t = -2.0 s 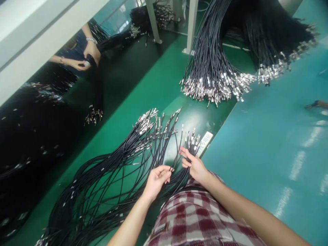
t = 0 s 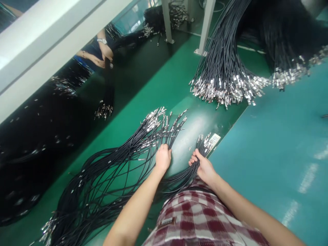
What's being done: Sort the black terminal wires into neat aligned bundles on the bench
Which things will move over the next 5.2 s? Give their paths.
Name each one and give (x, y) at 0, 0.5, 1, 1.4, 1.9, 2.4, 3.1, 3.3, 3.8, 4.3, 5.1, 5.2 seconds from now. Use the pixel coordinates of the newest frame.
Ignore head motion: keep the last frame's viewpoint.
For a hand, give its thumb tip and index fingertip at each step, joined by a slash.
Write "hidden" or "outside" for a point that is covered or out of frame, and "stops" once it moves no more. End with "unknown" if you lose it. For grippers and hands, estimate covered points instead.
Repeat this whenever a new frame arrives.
left hand: (169, 150)/(169, 149) (169, 149)/(169, 148) (167, 149)/(170, 144) (173, 148)/(173, 148) (180, 149)/(181, 150) (181, 163)/(181, 168) (178, 152)/(181, 149) (180, 154)/(182, 153) (186, 168)/(189, 172) (181, 157)/(182, 155) (182, 157)/(182, 158) (185, 159)/(186, 161)
right hand: (195, 147)/(195, 155) (195, 147)/(195, 154) (195, 147)/(196, 153) (195, 148)/(191, 149) (198, 149)/(195, 155) (197, 147)/(193, 148) (199, 147)/(197, 153) (197, 149)/(195, 150) (193, 152)/(192, 156) (197, 149)/(195, 151) stops

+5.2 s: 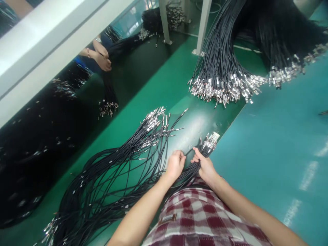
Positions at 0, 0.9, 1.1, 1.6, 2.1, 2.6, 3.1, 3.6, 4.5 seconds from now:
left hand: (184, 157)/(185, 159) (184, 173)/(187, 174) (180, 178)/(182, 181) (169, 148)/(170, 149) (178, 141)/(179, 139) (180, 149)/(183, 148) (179, 153)/(180, 154) (175, 148)/(175, 149) (171, 150)/(172, 152)
right hand: (195, 147)/(195, 148) (195, 146)/(192, 146) (196, 145)/(194, 147) (196, 145)/(194, 150) (195, 146)/(192, 148) (197, 146)/(194, 147) (197, 146)/(194, 150) (198, 145)/(197, 150) (198, 147)/(201, 154)

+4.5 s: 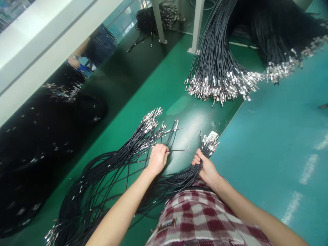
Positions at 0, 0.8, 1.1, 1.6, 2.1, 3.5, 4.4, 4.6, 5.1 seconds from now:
aligned bundle of black terminal wires: (192, 174) (192, 172) (191, 172) (190, 172) (190, 172) (190, 173) (194, 175) (190, 175) (185, 169)
left hand: (170, 152)/(170, 154) (166, 151)/(167, 150) (175, 157)/(172, 158) (183, 165)/(178, 167) (184, 167)/(179, 169) (178, 167)/(180, 171) (198, 155)/(197, 164) (173, 150)/(172, 157) (167, 171)/(169, 172)
right hand: (197, 148)/(199, 155) (196, 148)/(195, 152) (196, 148)/(193, 149) (186, 151)/(187, 149) (187, 150)/(186, 149) (189, 148)/(188, 149) (195, 155)/(193, 155) (194, 153)/(194, 153) (189, 147)/(189, 149)

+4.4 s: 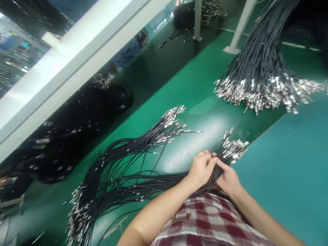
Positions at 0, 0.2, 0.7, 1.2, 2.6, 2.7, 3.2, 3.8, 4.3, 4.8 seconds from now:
aligned bundle of black terminal wires: (211, 178) (207, 176) (201, 169) (202, 172) (204, 175) (203, 174) (204, 173) (206, 173) (202, 174) (202, 175)
left hand: (220, 159)/(217, 167) (192, 148)/(189, 154) (182, 167)/(184, 168) (146, 137)/(146, 138) (147, 145)/(149, 145) (146, 146)/(146, 147) (185, 176)/(189, 178) (199, 173)/(196, 174) (143, 139)/(142, 136) (139, 155)/(140, 154)
right hand: (216, 158)/(212, 157) (215, 156)/(214, 156) (210, 148)/(209, 150) (209, 148)/(208, 149) (210, 153)/(210, 153) (210, 153)/(210, 153) (211, 150)/(213, 153) (217, 155)/(216, 153) (207, 150)/(209, 154) (208, 150)/(213, 157)

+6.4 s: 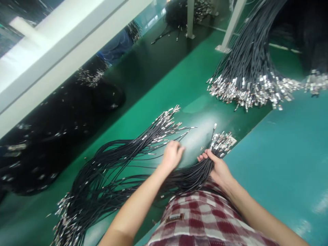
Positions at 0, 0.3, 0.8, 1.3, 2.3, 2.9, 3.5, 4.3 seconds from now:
left hand: (184, 149)/(183, 152) (184, 150)/(185, 153) (164, 146)/(166, 147) (172, 151)/(173, 153) (199, 157)/(203, 159) (155, 147)/(155, 149) (189, 168)/(189, 172) (140, 151)/(141, 152)

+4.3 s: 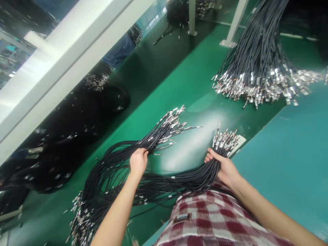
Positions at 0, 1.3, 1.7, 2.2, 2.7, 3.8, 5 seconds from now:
left hand: (147, 151)/(147, 152) (195, 162)/(194, 167) (176, 155)/(176, 157) (161, 148)/(157, 150) (191, 149)/(189, 152) (183, 159)/(183, 160) (200, 161)/(203, 165)

